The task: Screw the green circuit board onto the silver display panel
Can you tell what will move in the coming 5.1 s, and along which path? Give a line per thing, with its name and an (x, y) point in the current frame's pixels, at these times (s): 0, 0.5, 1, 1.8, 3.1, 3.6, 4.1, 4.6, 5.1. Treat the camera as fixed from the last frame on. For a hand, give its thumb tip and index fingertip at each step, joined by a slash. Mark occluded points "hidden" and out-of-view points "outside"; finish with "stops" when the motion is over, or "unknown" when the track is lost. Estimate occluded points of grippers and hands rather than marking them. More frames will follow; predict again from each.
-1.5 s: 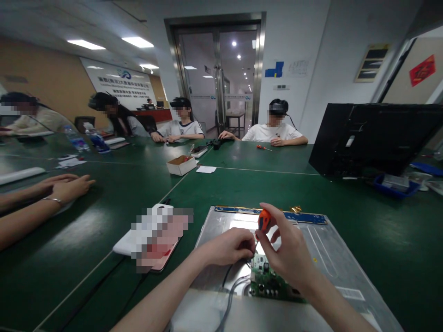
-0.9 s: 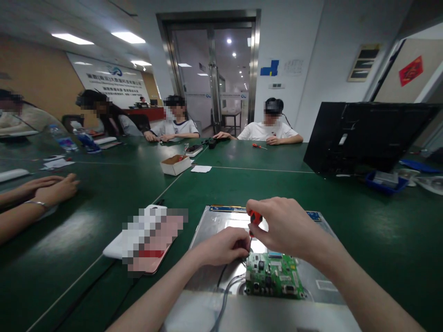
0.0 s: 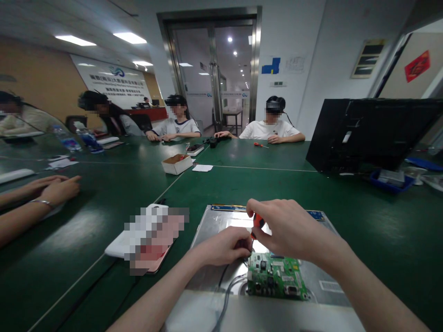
orange and black screwdriver: (257, 224) (258, 223) (257, 223) (258, 222) (258, 221) (257, 220) (257, 221) (256, 223) (266, 216)
right hand: (257, 231)/(251, 222) (257, 228)/(254, 221) (255, 227)/(253, 223) (253, 227)/(254, 221) (251, 228)/(255, 220) (251, 224)/(254, 219) (255, 225)/(253, 220) (255, 229)/(252, 221) (261, 217)/(263, 213)

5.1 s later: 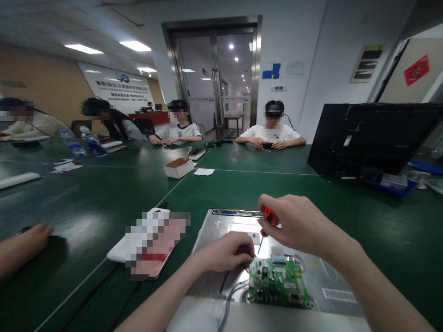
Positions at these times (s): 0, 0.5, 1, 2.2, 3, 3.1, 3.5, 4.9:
orange and black screwdriver: (268, 220) (274, 217) (270, 221) (261, 224) (257, 228) (258, 228) (257, 230) (258, 226)
right hand: (263, 221)/(265, 218) (270, 216)/(271, 214) (266, 220)/(267, 216) (257, 226)/(258, 222) (257, 234)/(252, 227) (253, 232)/(256, 231) (256, 238)/(251, 231) (258, 231)/(253, 226)

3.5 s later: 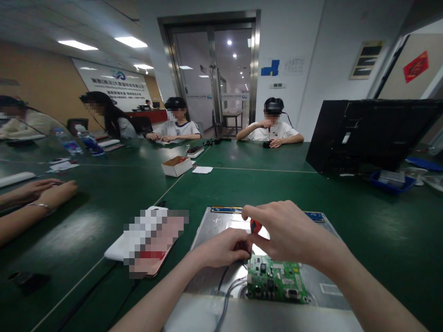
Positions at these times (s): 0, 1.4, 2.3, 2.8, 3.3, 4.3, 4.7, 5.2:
right hand: (254, 236)/(249, 228) (255, 228)/(251, 224) (251, 231)/(252, 224) (255, 226)/(252, 223) (255, 227)/(252, 224) (250, 231)/(251, 223) (253, 228)/(252, 222) (256, 225)/(254, 219)

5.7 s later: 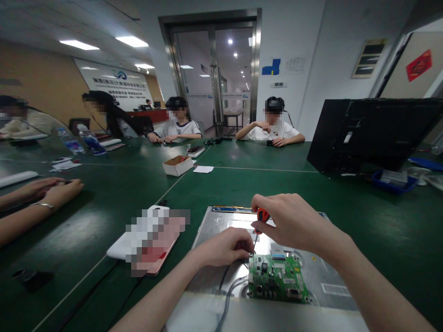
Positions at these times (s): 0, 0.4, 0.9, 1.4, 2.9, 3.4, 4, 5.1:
orange and black screwdriver: (262, 219) (263, 217) (269, 211) (269, 211) (284, 221) (287, 235) (283, 238) (284, 240)
left hand: (248, 259)/(251, 257) (243, 255)/(252, 252) (244, 238)/(253, 236) (243, 239)/(250, 235) (239, 254)/(243, 260) (241, 299)/(246, 298) (246, 299)/(253, 303) (247, 295)/(252, 302)
right hand: (258, 223)/(257, 217) (261, 221)/(259, 215) (266, 214)/(266, 208) (266, 214)/(266, 208) (276, 226)/(275, 219) (274, 238)/(283, 227) (272, 233)/(280, 235) (278, 237)/(280, 221)

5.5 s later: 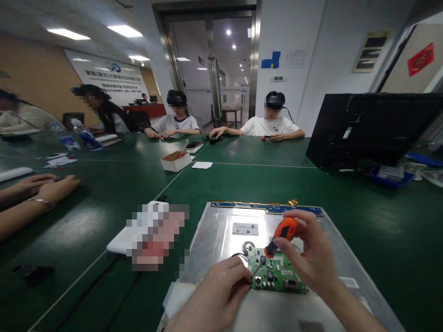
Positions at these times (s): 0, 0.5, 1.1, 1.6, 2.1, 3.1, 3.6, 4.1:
orange and black screwdriver: (280, 237) (271, 248) (265, 255) (264, 256) (254, 251) (256, 260) stops
right hand: (275, 235)/(282, 218) (268, 252)/(269, 231) (269, 267)/(262, 238) (261, 262)/(260, 246) (243, 265)/(255, 255) (251, 268)/(256, 267) (249, 267)/(258, 269) (261, 277)/(259, 269)

